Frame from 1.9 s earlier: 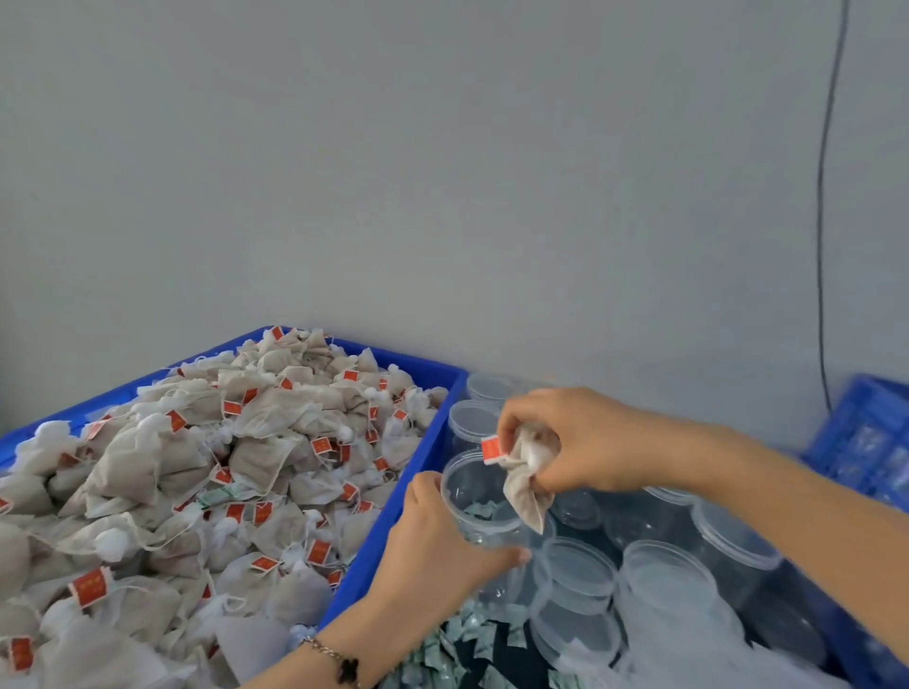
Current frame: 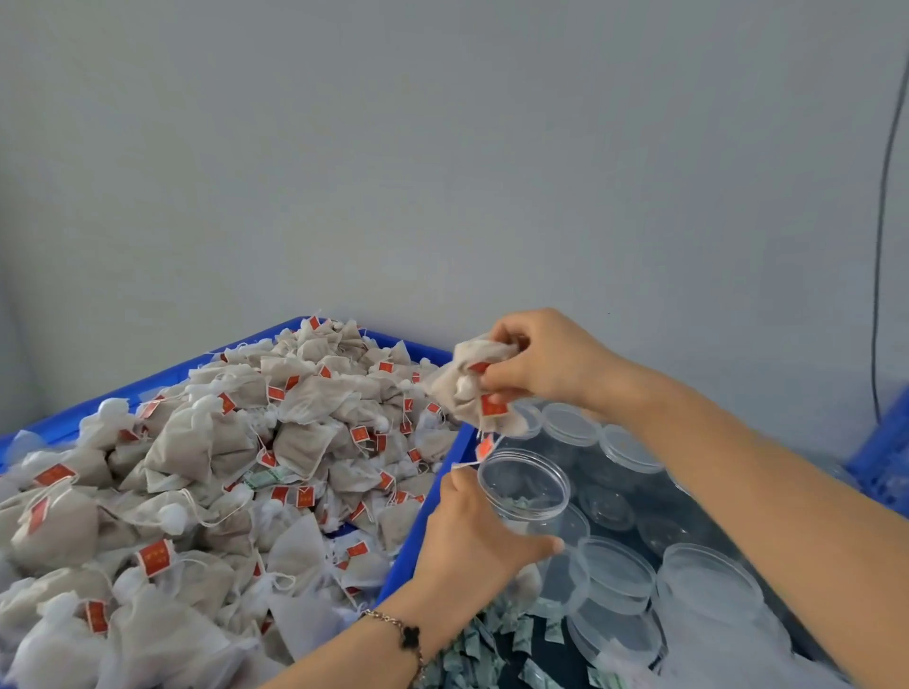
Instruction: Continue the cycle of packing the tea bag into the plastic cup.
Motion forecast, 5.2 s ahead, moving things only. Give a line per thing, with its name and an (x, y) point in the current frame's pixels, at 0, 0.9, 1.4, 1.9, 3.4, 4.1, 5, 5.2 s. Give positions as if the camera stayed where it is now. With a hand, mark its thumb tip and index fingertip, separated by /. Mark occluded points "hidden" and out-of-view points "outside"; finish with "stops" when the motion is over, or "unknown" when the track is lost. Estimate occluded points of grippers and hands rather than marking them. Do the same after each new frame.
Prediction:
clear plastic cup: hidden (532, 507) (533, 504) (523, 509) (548, 536) (603, 534) outside outside
tea bag with red tag: hidden (531, 570) (523, 577) (515, 584) hidden hidden hidden hidden
tea bag with red tag: hidden hidden (299, 593) (411, 406) (546, 528) (595, 519) outside outside
small green sachet: hidden hidden hidden hidden (557, 495) (609, 494) outside outside

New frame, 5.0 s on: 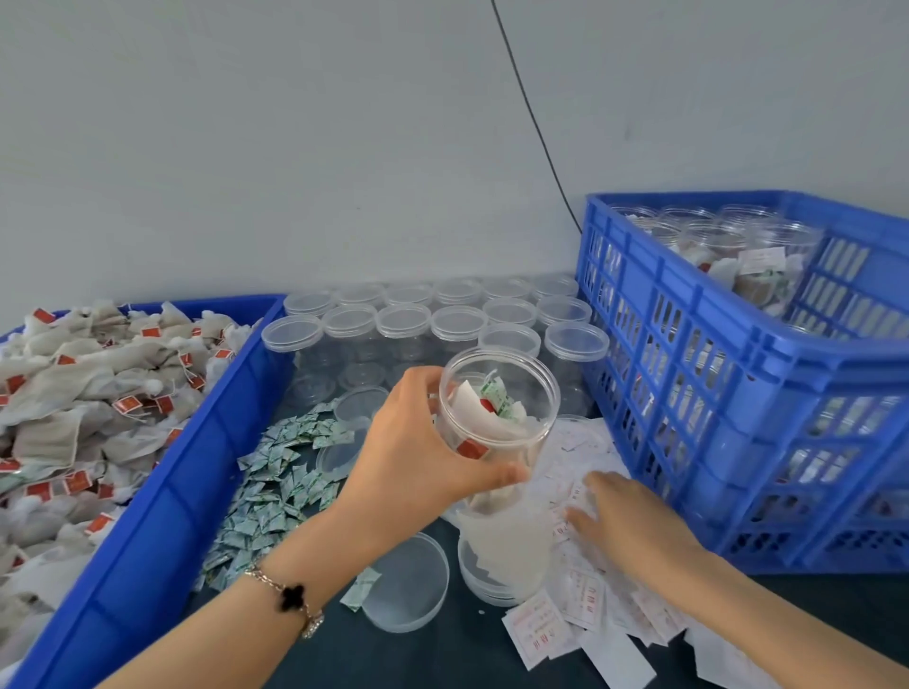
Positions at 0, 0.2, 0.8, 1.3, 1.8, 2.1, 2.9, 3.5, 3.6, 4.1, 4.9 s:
clear plastic cup: (496, 429) (493, 434) (505, 446) (479, 440) (449, 448) (448, 440) (674, 258) (737, 259) (719, 281) (685, 292) (703, 270)
tea bag with red tag: (487, 420) (481, 425) (494, 437) (467, 432) (435, 441) (433, 440) (646, 253) hidden hidden hidden hidden
small green sachet: (494, 392) (490, 399) (505, 415) (479, 411) (447, 420) (452, 406) (685, 234) hidden hidden hidden hidden
white paper label: hidden hidden hidden hidden (529, 450) (459, 434) hidden hidden hidden hidden hidden
left hand: (534, 481)/(468, 380) (531, 485)/(464, 387) (547, 502)/(481, 398) (517, 496)/(450, 393) (487, 504)/(421, 401) (493, 518)/(436, 397) (739, 362)/(661, 230) (761, 243)/(703, 227) (737, 251)/(683, 239) (699, 261)/(667, 278) (563, 245)/(539, 247)
right hand: (562, 497)/(579, 468) (563, 532)/(573, 492) (611, 626)/(586, 551) (580, 625)/(548, 544) (540, 451)/(539, 455) (493, 434)/(475, 434) (668, 315)/(642, 326) (751, 225)/(739, 232) (733, 240)/(727, 253) (695, 267)/(681, 264) (717, 229)/(697, 230)

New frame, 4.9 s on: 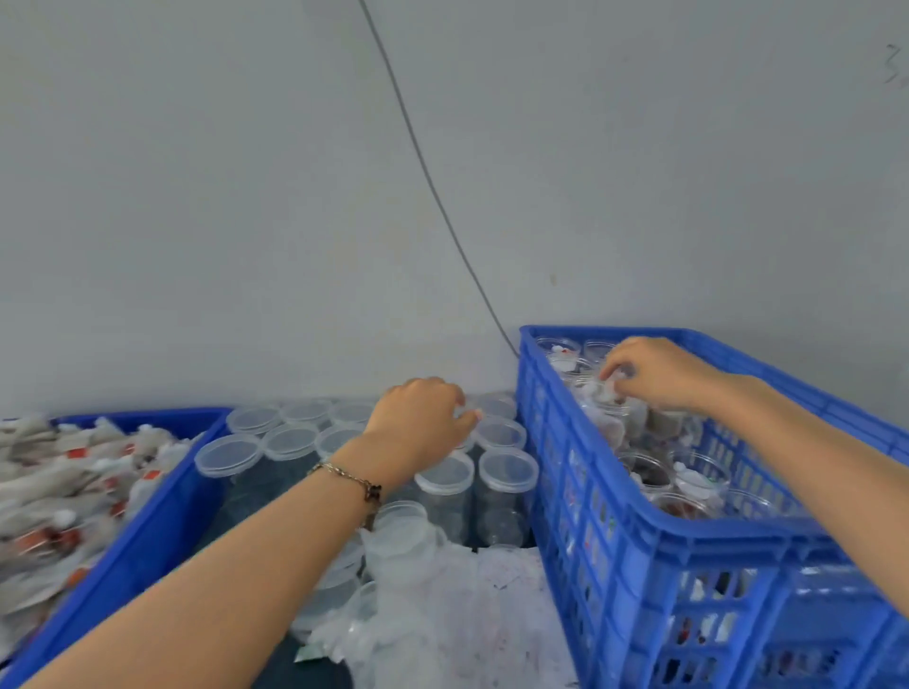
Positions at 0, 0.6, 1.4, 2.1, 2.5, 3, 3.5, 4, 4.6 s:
clear plastic cup: (240, 486) (243, 488) (249, 502) (247, 507) (262, 537) (271, 597) (273, 592) (276, 577) (273, 568)
clear plastic lid: (229, 455) (247, 453) (241, 461) (242, 476) (257, 503) (278, 576) (283, 573) (286, 555) (270, 520)
left hand: (473, 400)/(457, 396) (182, 456)/(185, 460) (226, 498)/(209, 427) (223, 522)/(212, 456) (223, 588)/(197, 488) (209, 660)/(226, 543) (212, 664)/(216, 553) (208, 647)/(212, 515) (183, 610)/(183, 519)
right hand: (612, 382)/(596, 380) (356, 468)/(345, 471) (205, 478)/(227, 416) (148, 491)/(207, 443) (125, 555)/(214, 469) (161, 656)/(149, 551) (250, 621)/(159, 577) (159, 630)/(169, 520) (194, 582)/(79, 591)

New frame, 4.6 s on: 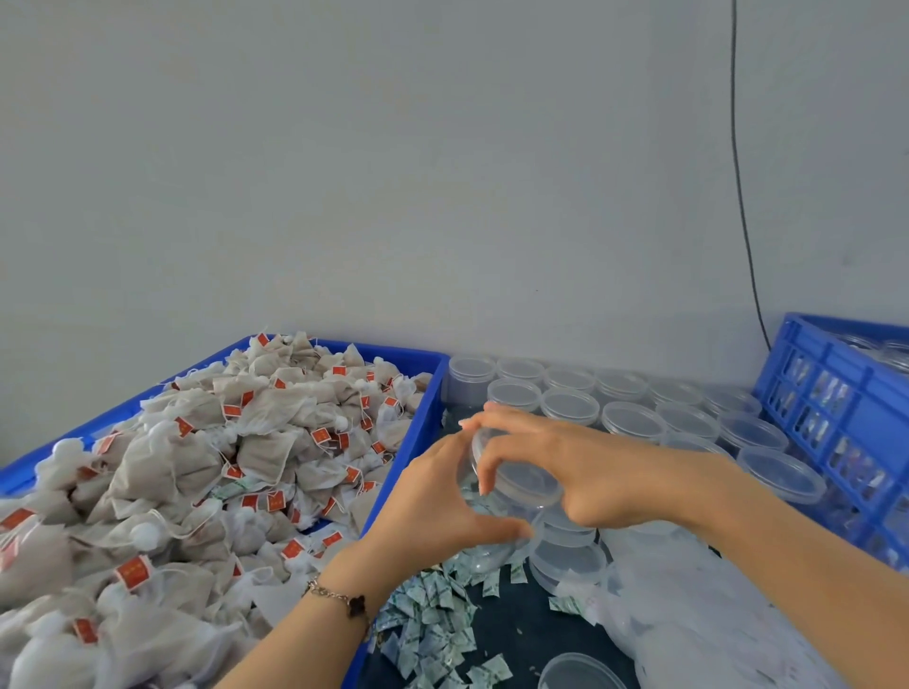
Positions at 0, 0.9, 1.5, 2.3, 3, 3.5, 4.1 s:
clear plastic cup: (501, 511) (502, 526) (494, 520) (492, 489) (466, 471) (465, 466) (274, 402)
clear plastic lid: (517, 466) (522, 458) (522, 498) hidden hidden hidden hidden
left hand: (530, 529)/(498, 444) (526, 524)/(510, 468) (528, 566)/(509, 473) (524, 496)/(487, 439) (500, 471)/(436, 401) (509, 458)/(449, 391) (337, 396)/(208, 377)
right hand: (543, 506)/(466, 485) (564, 479)/(490, 483) (521, 546)/(487, 463) (493, 547)/(516, 443) (441, 500)/(458, 441) (494, 515)/(483, 413) (313, 410)/(301, 385)

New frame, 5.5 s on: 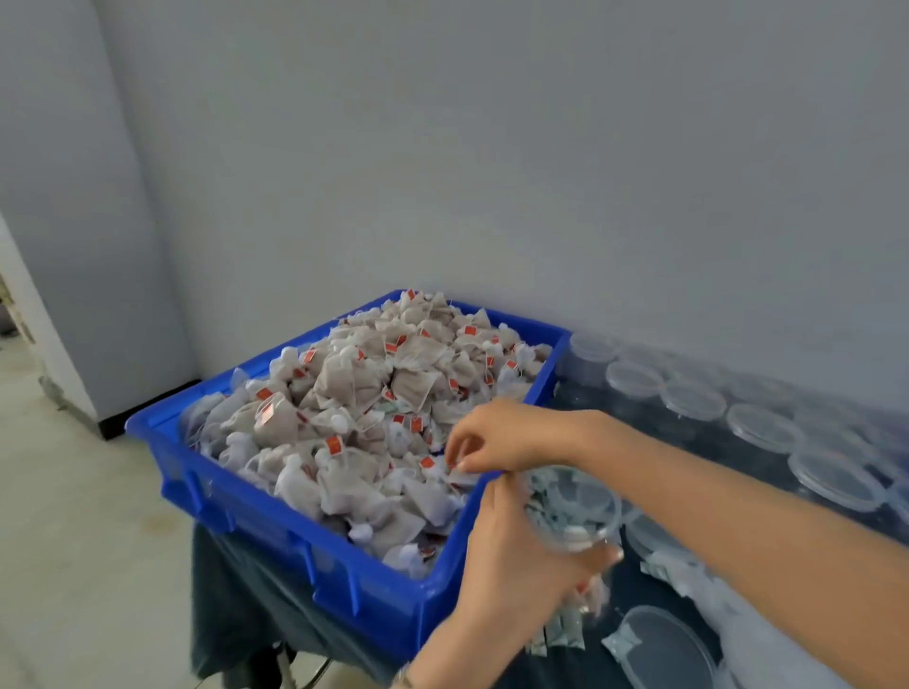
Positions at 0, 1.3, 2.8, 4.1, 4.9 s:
clear plastic cup: (572, 533) (548, 518) (578, 473) (558, 531) (790, 572)
tea bag with red tag: (589, 591) hidden hidden hidden (786, 653)
tea bag with red tag: hidden (463, 471) (539, 382) (568, 533) (795, 576)
left hand: (629, 551)/(546, 455) (596, 527)/(500, 446) (640, 487)/(557, 436) (610, 558)/(519, 449) (867, 624)/(747, 480)
right hand: (461, 467)/(444, 459) (473, 467)/(485, 466) (543, 360)/(536, 364) (610, 455)/(608, 450) outside

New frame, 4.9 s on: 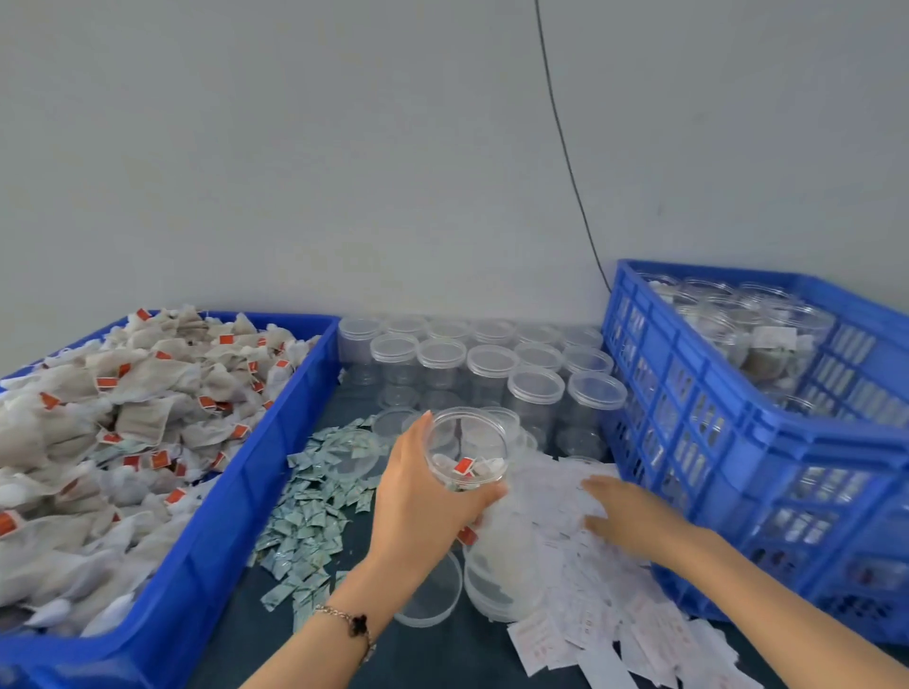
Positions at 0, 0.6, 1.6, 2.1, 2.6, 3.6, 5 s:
clear plastic cup: (466, 469) (499, 468) (497, 495) (497, 486) (498, 486) (822, 267) (762, 381)
tea bag with red tag: (467, 531) (496, 530) (493, 556) (490, 548) (489, 545) (771, 329) hidden
tea bag with red tag: (469, 470) (504, 470) (503, 496) (502, 489) (503, 487) (821, 297) (767, 385)
white paper label: hidden hidden (579, 490) (587, 488) (584, 428) hidden hidden
left hand: (507, 486)/(437, 408) (540, 486)/(470, 404) (541, 517)/(467, 422) (536, 511)/(464, 415) (540, 521)/(472, 414) outside/(829, 166) (760, 343)/(753, 344)
right hand: (581, 512)/(581, 474) (596, 542)/(582, 520) (584, 469)/(589, 476) (603, 488)/(598, 477) (601, 430)/(606, 427) outside (800, 347)/(775, 332)

